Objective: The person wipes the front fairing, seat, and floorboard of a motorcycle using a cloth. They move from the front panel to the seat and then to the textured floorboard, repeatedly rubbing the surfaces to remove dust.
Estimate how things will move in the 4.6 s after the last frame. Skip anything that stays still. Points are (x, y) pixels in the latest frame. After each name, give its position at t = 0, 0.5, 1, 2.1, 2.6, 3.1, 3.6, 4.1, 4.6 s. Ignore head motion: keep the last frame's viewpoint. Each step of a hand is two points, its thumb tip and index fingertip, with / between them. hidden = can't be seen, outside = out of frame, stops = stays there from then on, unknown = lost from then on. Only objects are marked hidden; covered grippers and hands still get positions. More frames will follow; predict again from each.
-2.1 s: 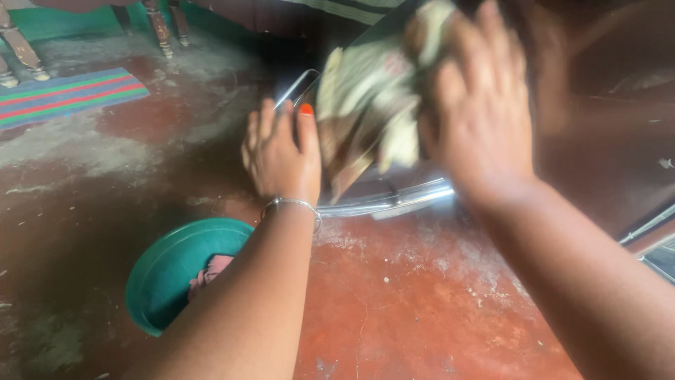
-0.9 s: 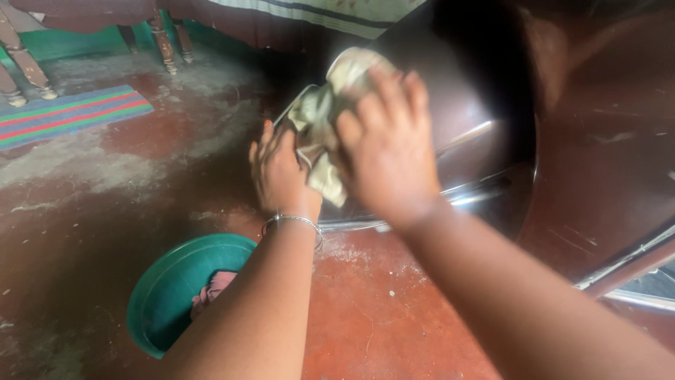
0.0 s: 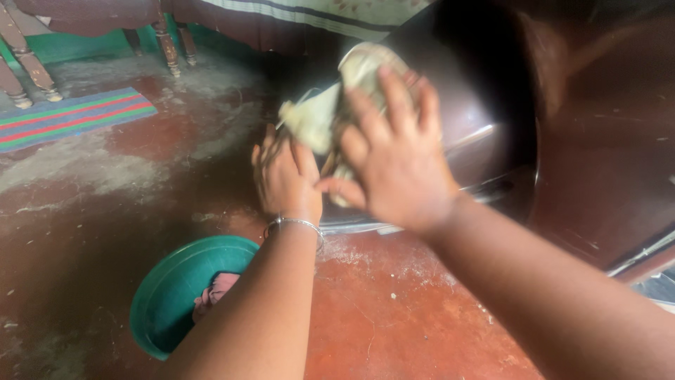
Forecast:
cream and brown patterned cloth: (350, 111) (393, 47) (302, 84) (278, 99) (307, 199) (376, 56) (371, 115) hidden hidden
left hand: (300, 135)/(295, 119) (288, 128)/(271, 119) (282, 129)/(271, 114) (258, 136)/(228, 120) (285, 156)/(257, 131) (314, 146)/(285, 110) (305, 150)/(282, 123) unknown
right hand: (328, 179)/(348, 125) (394, 69)/(408, 33) (302, 118)/(299, 67) (272, 123)/(280, 115) (305, 255)/(285, 237) (352, 116)/(373, 64) (426, 192)/(374, 152) outside unknown

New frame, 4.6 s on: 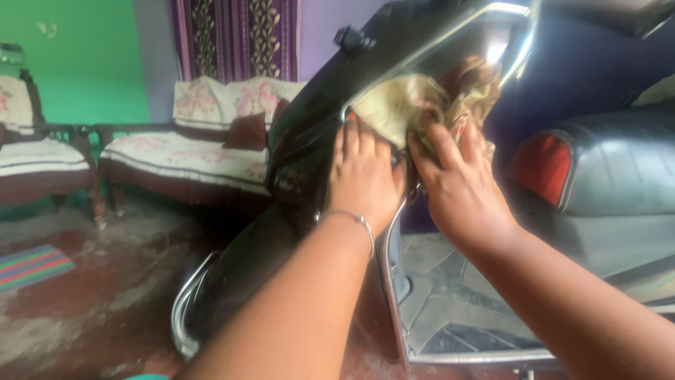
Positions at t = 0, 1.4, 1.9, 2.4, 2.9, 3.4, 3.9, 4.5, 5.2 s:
cream and brown patterned cloth: (432, 111) (469, 96) (459, 87) (460, 89) (462, 85) (417, 97) (458, 99) (409, 112) (402, 134)
left hand: (402, 165)/(376, 128) (423, 164)/(395, 146) (411, 141)/(402, 117) (410, 146)/(407, 106) (409, 151)/(405, 110) (418, 148)/(411, 111) (417, 143)/(407, 104) (403, 117)/(383, 99) (404, 183)/(396, 131)
right hand: (436, 175)/(412, 137) (444, 154)/(457, 94) (445, 125)/(462, 82) (489, 85)/(501, 61) (503, 80)/(501, 57) (427, 116)/(433, 62) (463, 109)/(475, 88) (438, 130)/(434, 109) (451, 194)/(464, 111)

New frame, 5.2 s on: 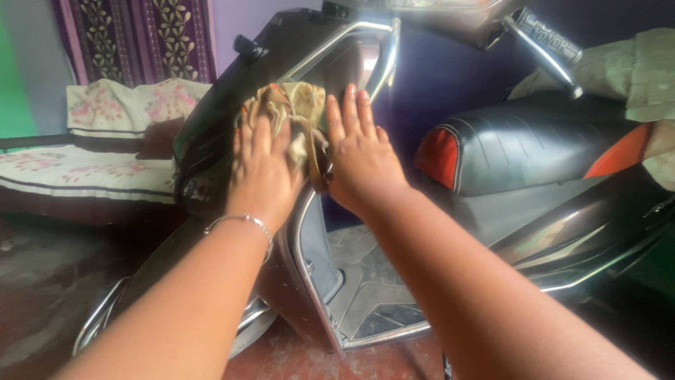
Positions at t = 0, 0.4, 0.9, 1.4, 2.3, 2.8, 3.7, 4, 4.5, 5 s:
cream and brown patterned cloth: (290, 121) (306, 130) (305, 120) (323, 151) (332, 245) (328, 288) (341, 302) (413, 298) (425, 282) (464, 272)
left hand: (298, 167)/(284, 119) (309, 175)/(302, 131) (308, 156)/(303, 131) (345, 169)/(331, 126) (322, 219)/(315, 172) (312, 222)/(301, 174) (314, 225)/(297, 176) (389, 276)/(399, 236) (396, 292)/(392, 271) (400, 296)/(396, 275)
right hand: (338, 172)/(336, 98) (347, 170)/(345, 97) (348, 171)/(346, 99) (318, 187)/(326, 132) (327, 274)/(337, 229) (325, 307)/(332, 268) (350, 321)/(343, 295) (427, 305)/(420, 287) (415, 307)/(420, 275) (467, 288)/(460, 266)

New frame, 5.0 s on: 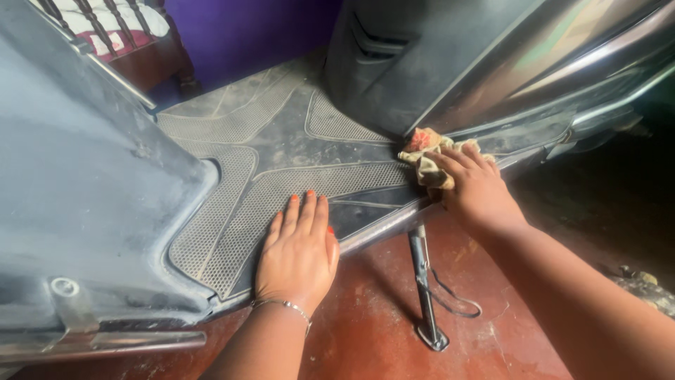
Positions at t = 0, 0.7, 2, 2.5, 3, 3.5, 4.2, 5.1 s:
cream and brown patterned cloth: (441, 158) (463, 161) (452, 166) (520, 6) outside outside outside outside
left hand: (331, 230)/(319, 194) (326, 235)/(318, 196) (372, 193)/(358, 155) outside outside outside outside outside
right hand: (448, 186)/(433, 149) (458, 198)/(446, 148) (469, 190)/(434, 156) (512, 61)/(484, 19) outside outside outside outside

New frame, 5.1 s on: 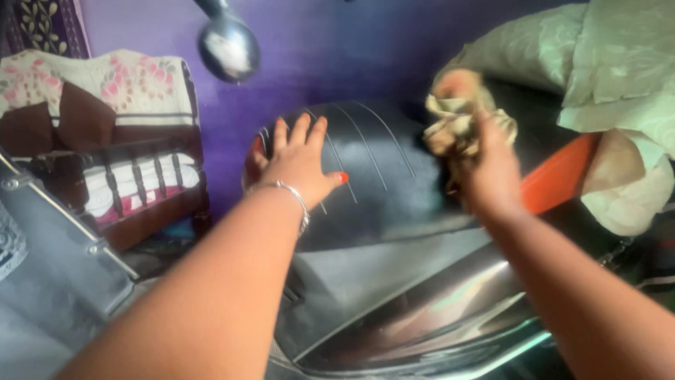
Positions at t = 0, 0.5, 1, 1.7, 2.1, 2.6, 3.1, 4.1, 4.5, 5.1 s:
cream and brown patterned cloth: (466, 125) (417, 145) (466, 131) (367, 110) (360, 119) (368, 120) (363, 160) (385, 144) (443, 165) (499, 216)
left hand: (343, 178)/(320, 114) (337, 205)/(324, 116) (320, 200)/(330, 121) (302, 133)/(301, 124) (314, 122)/(313, 110) (316, 119)/(318, 109) (326, 180)/(334, 131) (335, 214)/(318, 124) (346, 234)/(328, 176) (373, 311)/(369, 255)
right hand: (458, 150)/(478, 109) (411, 192)/(403, 143) (436, 166)/(448, 124) (353, 136)/(361, 109) (352, 144)/(357, 113) (357, 152)/(362, 117) (351, 203)/(341, 152) (366, 194)/(377, 140) (418, 220)/(433, 169) (473, 249)/(483, 207)

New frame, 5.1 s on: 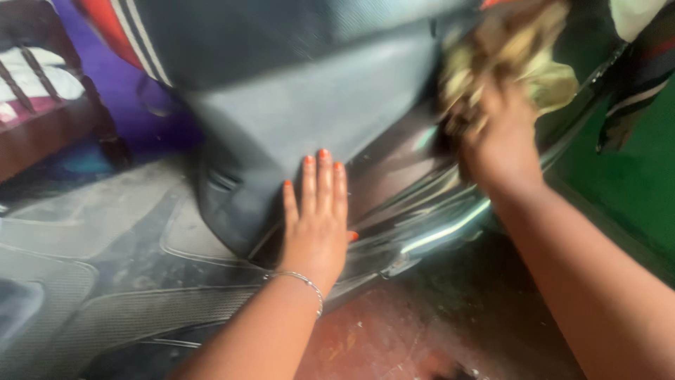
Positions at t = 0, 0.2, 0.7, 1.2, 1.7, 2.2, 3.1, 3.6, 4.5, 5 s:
cream and brown patterned cloth: (504, 74) (453, 121) (468, 131) (423, 115) (405, 140) (343, 170) (264, 153) (218, 145) (251, 247) (228, 227)
left hand: (353, 234)/(336, 164) (352, 229)/(334, 164) (359, 242)/(340, 171) (410, 194)/(447, 115) (411, 183)/(445, 143) (339, 214)/(381, 176) (289, 191)/(249, 161) (272, 213)/(258, 174) (230, 267)/(218, 232) (189, 280)/(172, 253)
right hand: (470, 130)/(481, 65) (409, 177)/(426, 126) (432, 189)/(441, 135) (415, 142)/(413, 109) (458, 158)/(459, 142) (435, 197)/(447, 182) (283, 228)/(250, 176) (253, 194)/(223, 164) (258, 273)/(248, 244) (224, 267)/(219, 236)

